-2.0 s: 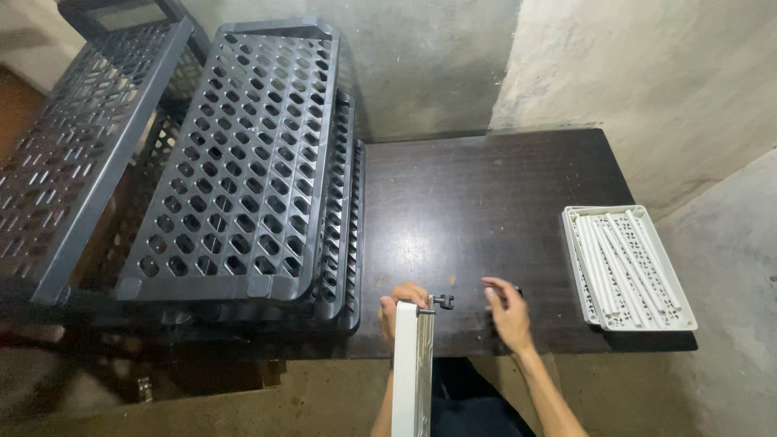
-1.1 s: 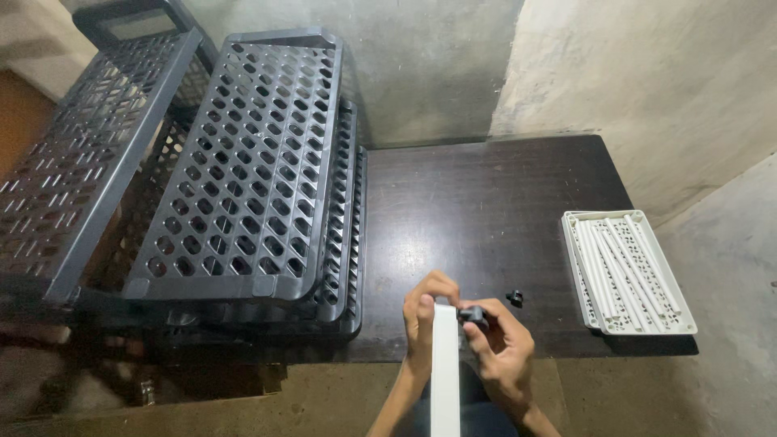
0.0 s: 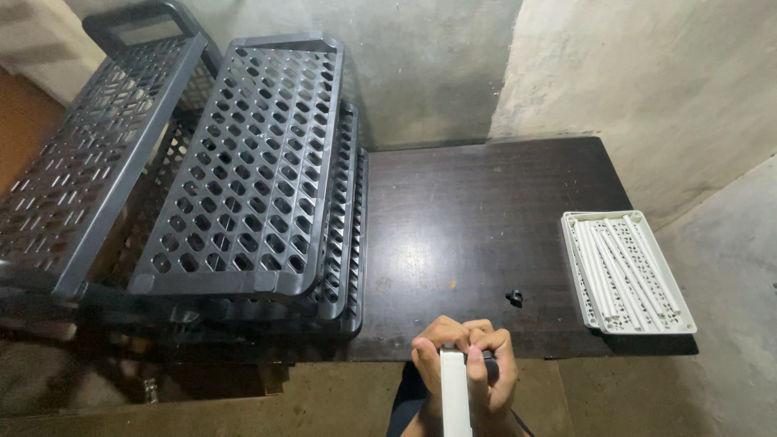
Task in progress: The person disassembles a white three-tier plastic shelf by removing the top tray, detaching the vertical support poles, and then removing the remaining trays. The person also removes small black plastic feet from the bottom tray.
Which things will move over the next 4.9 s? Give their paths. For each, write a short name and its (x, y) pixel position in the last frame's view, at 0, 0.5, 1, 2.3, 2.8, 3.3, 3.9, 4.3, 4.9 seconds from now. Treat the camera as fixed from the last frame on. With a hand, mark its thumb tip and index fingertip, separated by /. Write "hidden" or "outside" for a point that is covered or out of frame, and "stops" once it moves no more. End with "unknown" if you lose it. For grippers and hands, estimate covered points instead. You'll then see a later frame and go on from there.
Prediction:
white perforated plastic tray: (455, 398) (454, 395) (461, 400) (440, 384) (450, 358) (481, 367) (468, 371) (470, 375) (477, 379)
black plastic caster foot: (489, 364) (491, 366) (504, 354) (539, 308) stops
black plastic caster foot: hidden hidden hidden (475, 315) (494, 281) (501, 311) (502, 339) (507, 349) hidden
black plastic caster foot: hidden hidden hidden hidden (482, 319) (480, 263) (463, 281) stops
left hand: (481, 333)/(426, 330) (472, 326)/(476, 332) (417, 354)/(461, 352) (364, 343)/(416, 340) (430, 280)/(457, 263) (462, 307)/(484, 298) (461, 334)/(476, 328) (460, 345)/(476, 335) (465, 342)/(484, 340)
right hand: (472, 355)/(473, 353) (473, 351)/(474, 356) (453, 346)/(472, 343) (469, 317)/(462, 301) (474, 280)/(476, 263) (505, 304)/(500, 300) (488, 331)/(487, 334) (491, 337)/(490, 345) (504, 336)/(498, 342)

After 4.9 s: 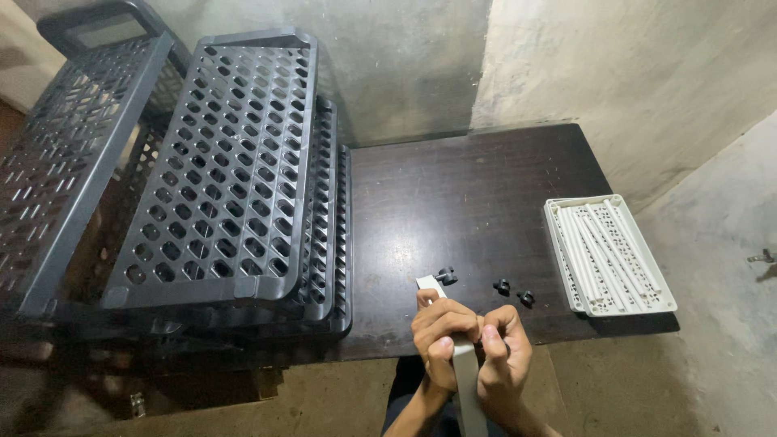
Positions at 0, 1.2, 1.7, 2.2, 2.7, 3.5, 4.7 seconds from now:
white perforated plastic tray: (465, 374) (431, 366) (432, 363) (443, 337) (446, 369) (449, 400) (418, 385)
black plastic caster foot: (446, 277) (407, 270) (408, 267) (448, 281) (462, 306) (482, 379) (517, 267)
left hand: (451, 337)/(471, 335) (409, 343)/(432, 332) (416, 349)/(440, 339) (448, 391)/(480, 380) (414, 306)/(441, 302) (420, 365)/(457, 369) (371, 342)/(409, 341)
right hand: (491, 329)/(486, 335) (520, 281)/(522, 266) (512, 274)/(515, 257) (446, 290)/(439, 265) (457, 324)/(463, 292) (462, 372)/(470, 369) (510, 270)/(514, 255)

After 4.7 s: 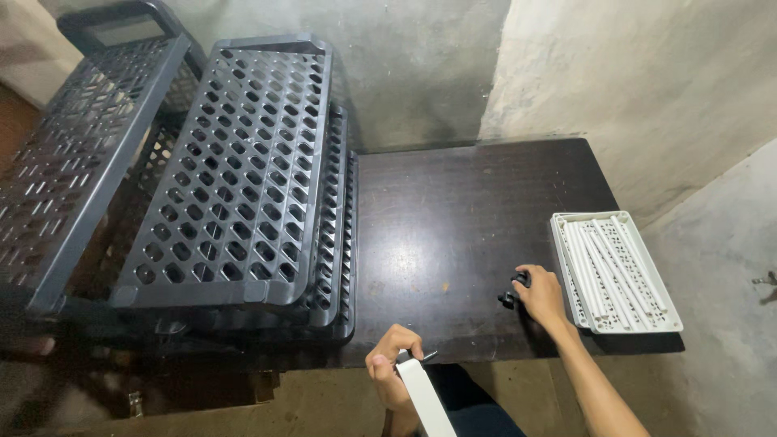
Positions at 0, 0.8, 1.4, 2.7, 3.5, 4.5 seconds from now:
white perforated plastic tray: (425, 401) (450, 388) (462, 375) (451, 333) (477, 267) (511, 216)
left hand: (379, 355)/(416, 354) (411, 317)/(435, 333) (457, 305)/(468, 307) (367, 304)/(383, 294) (418, 331)/(407, 316) (421, 359)/(400, 325)
right hand: (515, 282)/(519, 267) (517, 315)/(496, 316) (510, 382)/(504, 341) (535, 364)/(522, 356) (522, 330)/(517, 316) (540, 257)/(541, 252)

